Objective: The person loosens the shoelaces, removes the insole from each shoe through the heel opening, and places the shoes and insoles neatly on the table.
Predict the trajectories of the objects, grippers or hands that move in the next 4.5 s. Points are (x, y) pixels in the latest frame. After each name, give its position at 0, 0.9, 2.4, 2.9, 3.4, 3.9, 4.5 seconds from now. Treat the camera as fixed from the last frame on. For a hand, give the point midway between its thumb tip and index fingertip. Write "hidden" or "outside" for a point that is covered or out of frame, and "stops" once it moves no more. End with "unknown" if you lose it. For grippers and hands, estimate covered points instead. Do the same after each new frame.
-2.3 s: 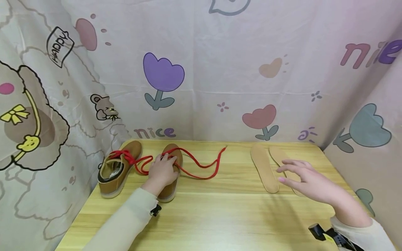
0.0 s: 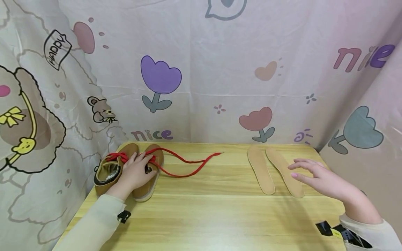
left hand: (148, 164) (138, 163) (167, 162) (184, 162) (193, 159) (198, 155) (198, 154)
right hand: (289, 173) (297, 171) (262, 165) (250, 164) (242, 158) (238, 155) (234, 154)

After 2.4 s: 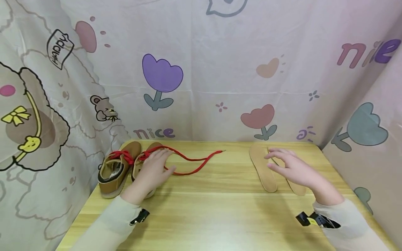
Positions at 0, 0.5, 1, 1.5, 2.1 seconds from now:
left hand: (169, 160) (186, 160) (195, 158) (199, 153) (200, 152)
right hand: (263, 163) (252, 162) (244, 156) (240, 153) (236, 151)

